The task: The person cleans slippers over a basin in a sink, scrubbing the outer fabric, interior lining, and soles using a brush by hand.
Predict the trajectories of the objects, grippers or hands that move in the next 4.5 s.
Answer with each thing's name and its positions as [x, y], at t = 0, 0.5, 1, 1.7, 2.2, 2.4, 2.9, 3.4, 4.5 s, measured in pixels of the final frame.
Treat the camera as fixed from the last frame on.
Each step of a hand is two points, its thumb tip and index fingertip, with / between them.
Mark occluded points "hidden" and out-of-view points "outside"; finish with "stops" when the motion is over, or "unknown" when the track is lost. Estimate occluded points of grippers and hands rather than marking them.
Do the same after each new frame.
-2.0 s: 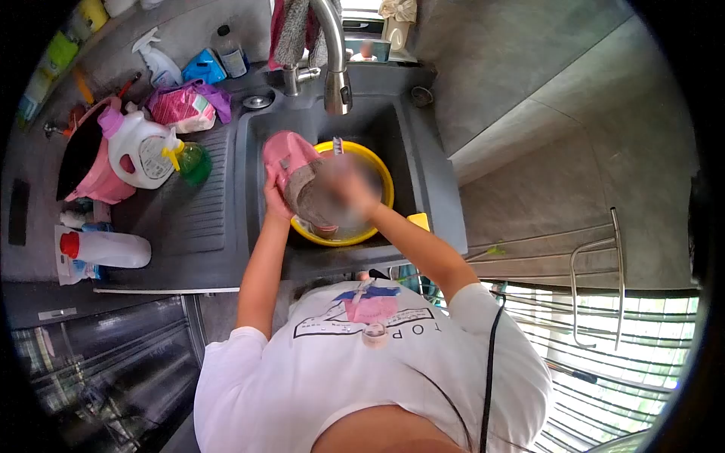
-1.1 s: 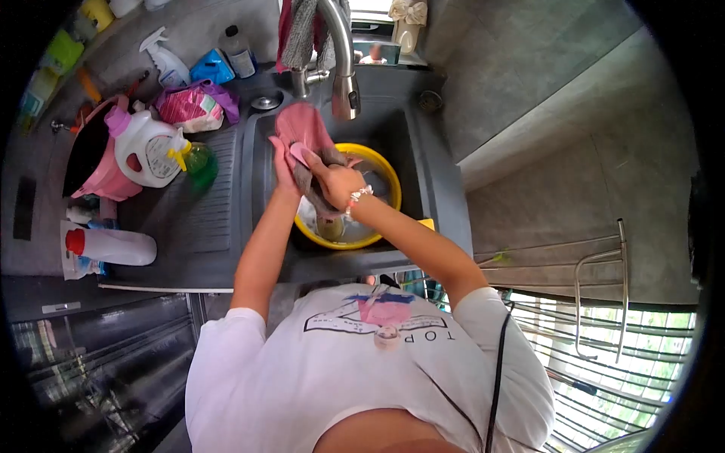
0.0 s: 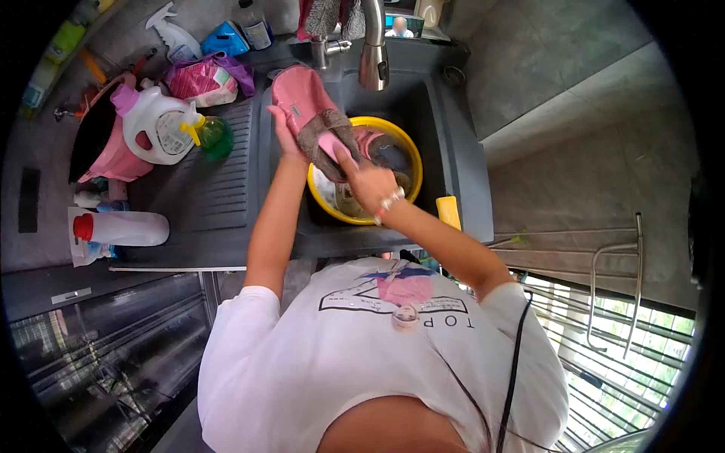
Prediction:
pink fleece-lined slipper: [314, 121] [320, 119] [321, 117] [321, 121] [334, 125] [315, 120] [313, 113] [317, 123] [339, 141]
pink scrub brush: [335, 149] [327, 115] [328, 151] [338, 162] [342, 104] [347, 144] [341, 102] [349, 115] [361, 99]
left hand: [267, 106]/[305, 86] [275, 105]/[315, 87] [310, 106]/[326, 103] [289, 100]/[317, 89] [303, 101]/[333, 88] [282, 101]/[316, 86] [263, 91]/[301, 73] [273, 97]/[313, 81] [293, 105]/[343, 100]
right hand: [352, 170]/[339, 142] [341, 137]/[332, 109] [351, 170]/[332, 141] [359, 181]/[340, 152] [356, 126]/[345, 97] [370, 161]/[355, 132] [363, 134]/[353, 103] [365, 137]/[366, 106] [365, 122]/[375, 109]

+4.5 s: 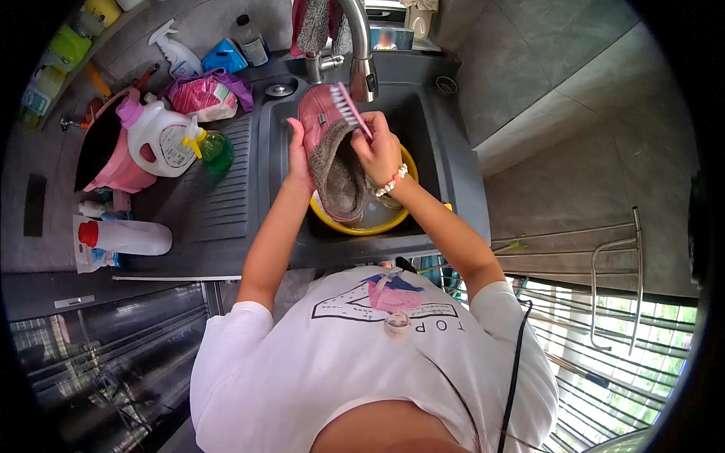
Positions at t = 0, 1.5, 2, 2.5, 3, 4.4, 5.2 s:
pink fleece-lined slipper: [332, 152] [333, 151] [317, 144] [326, 148] [319, 135] [322, 145] [332, 152]
pink scrub brush: [350, 111] [344, 159] [347, 169] [340, 148] [345, 171] [382, 122] [353, 157]
left hand: [288, 118]/[335, 113] [302, 129]/[354, 125] [280, 127]/[339, 116] [292, 125]/[339, 118] [292, 114]/[341, 108] [289, 119]/[330, 116] [309, 125]/[333, 122]
right hand: [354, 132]/[364, 119] [361, 191]/[351, 164] [370, 199]/[350, 169] [362, 175]/[341, 145] [364, 196]/[348, 168] [381, 138]/[384, 113] [355, 168]/[359, 145]

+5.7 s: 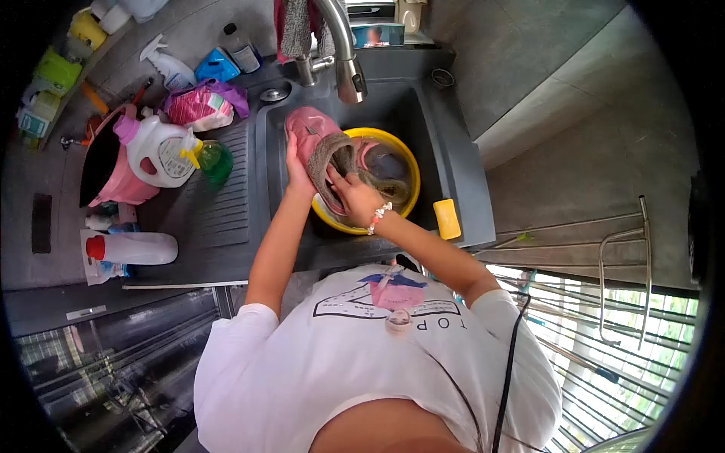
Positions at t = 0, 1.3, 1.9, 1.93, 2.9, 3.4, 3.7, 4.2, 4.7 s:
pink fleece-lined slipper: [321, 156] [296, 129] [304, 133] [312, 137] [337, 144] [329, 146] [317, 137] [314, 140] [333, 145]
pink scrub brush: [333, 178] [322, 159] hidden hidden hidden hidden [333, 166] [333, 169] hidden
left hand: [291, 133]/[324, 127] [255, 114]/[285, 96] [262, 118]/[298, 101] [270, 119]/[305, 104] [303, 119]/[345, 112] [288, 125]/[328, 111] [277, 114]/[316, 103] [282, 121]/[316, 111] [301, 124]/[328, 113]
right hand: [336, 193]/[333, 170] [339, 186]/[322, 155] [340, 163]/[329, 135] [337, 158]/[326, 133] [335, 151]/[336, 141] [330, 134]/[324, 142] [333, 164]/[337, 177] [340, 158]/[351, 179] [334, 134]/[326, 132]

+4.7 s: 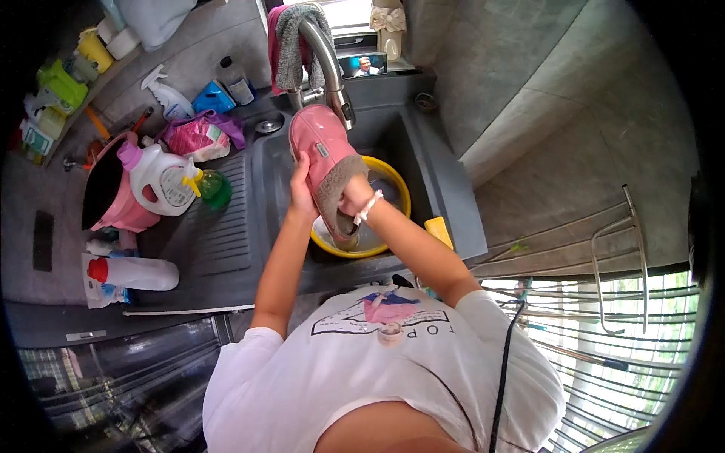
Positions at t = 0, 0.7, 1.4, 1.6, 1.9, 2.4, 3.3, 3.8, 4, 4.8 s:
pink fleece-lined slipper: [328, 170] [333, 173] [331, 173] [331, 175] [330, 180] [326, 179] [294, 179] [303, 185] stops
pink scrub brush: hidden hidden hidden hidden hidden hidden [353, 190] [381, 180] [383, 180] [375, 183]
left hand: [298, 151]/[322, 141] [294, 153]/[334, 140] [297, 150]/[330, 141] [297, 151]/[328, 142] [303, 157]/[327, 149] [301, 161]/[311, 149] [247, 164]/[273, 145] [262, 174]/[288, 158] [266, 173]/[291, 157] [271, 170]/[305, 153]
right hand: [328, 160]/[320, 159] [360, 185]/[372, 205] [360, 199]/[358, 187] [361, 196]/[358, 184] [367, 188]/[368, 185] [357, 180]/[360, 181] [360, 209]/[366, 210] [379, 195]/[372, 206] stops

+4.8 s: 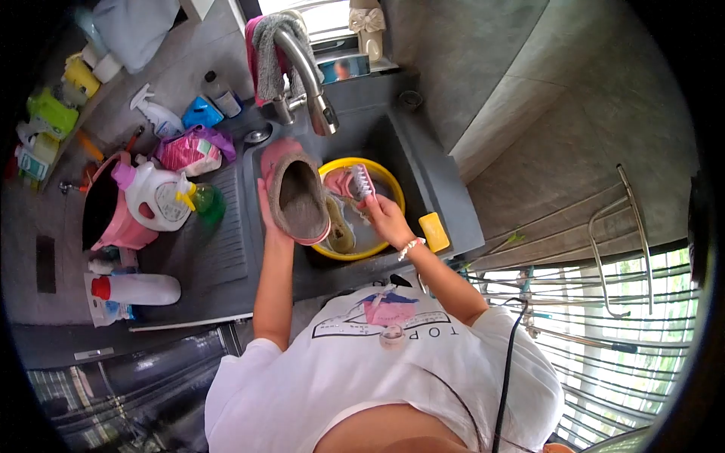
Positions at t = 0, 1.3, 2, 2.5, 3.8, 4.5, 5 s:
pink fleece-lined slipper: [294, 191] [311, 186] [304, 178] [285, 173] [299, 166] [304, 165] [309, 175]
left hand: [259, 180]/[291, 160] [283, 176]/[314, 166] [288, 172]/[313, 162] [253, 173]/[285, 155] [278, 168]/[306, 155] [279, 173]/[300, 158] [294, 179]/[309, 164]
right hand: [367, 198]/[361, 209] [323, 202]/[316, 191] [315, 185]/[318, 187] [315, 217]/[295, 192] [303, 187]/[298, 176] [316, 206]/[306, 195] [298, 186]/[296, 167]

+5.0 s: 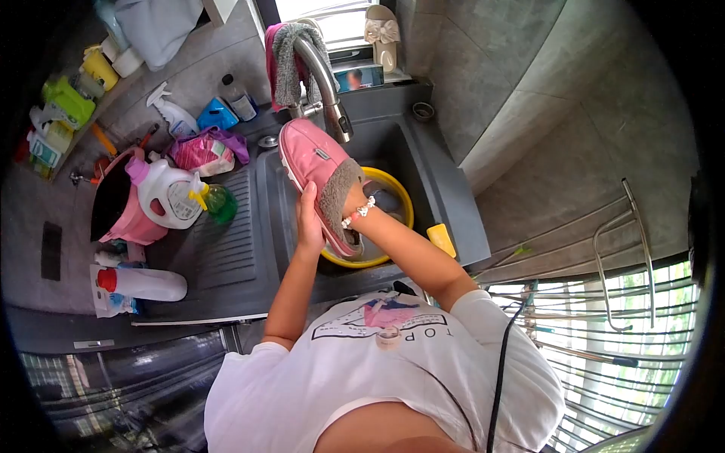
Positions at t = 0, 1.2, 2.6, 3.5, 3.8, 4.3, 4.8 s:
pink fleece-lined slipper: [323, 181] [309, 187] [289, 176] [292, 176] [289, 174] [297, 176] [318, 192]
pink scrub brush: hidden [337, 218] [321, 217] [363, 197] [368, 192] [373, 196] [354, 196]
left hand: [308, 184]/[323, 170] [270, 171]/[304, 159] [251, 174]/[283, 153] [252, 175]/[289, 150] [246, 176]/[291, 147] [258, 168]/[293, 152] [316, 180]/[296, 164]
right hand: [311, 191]/[310, 173] [358, 245]/[339, 213] [351, 235]/[325, 212] [369, 210]/[365, 212] [367, 206]/[368, 214] [374, 209]/[365, 219] [345, 209]/[342, 214]

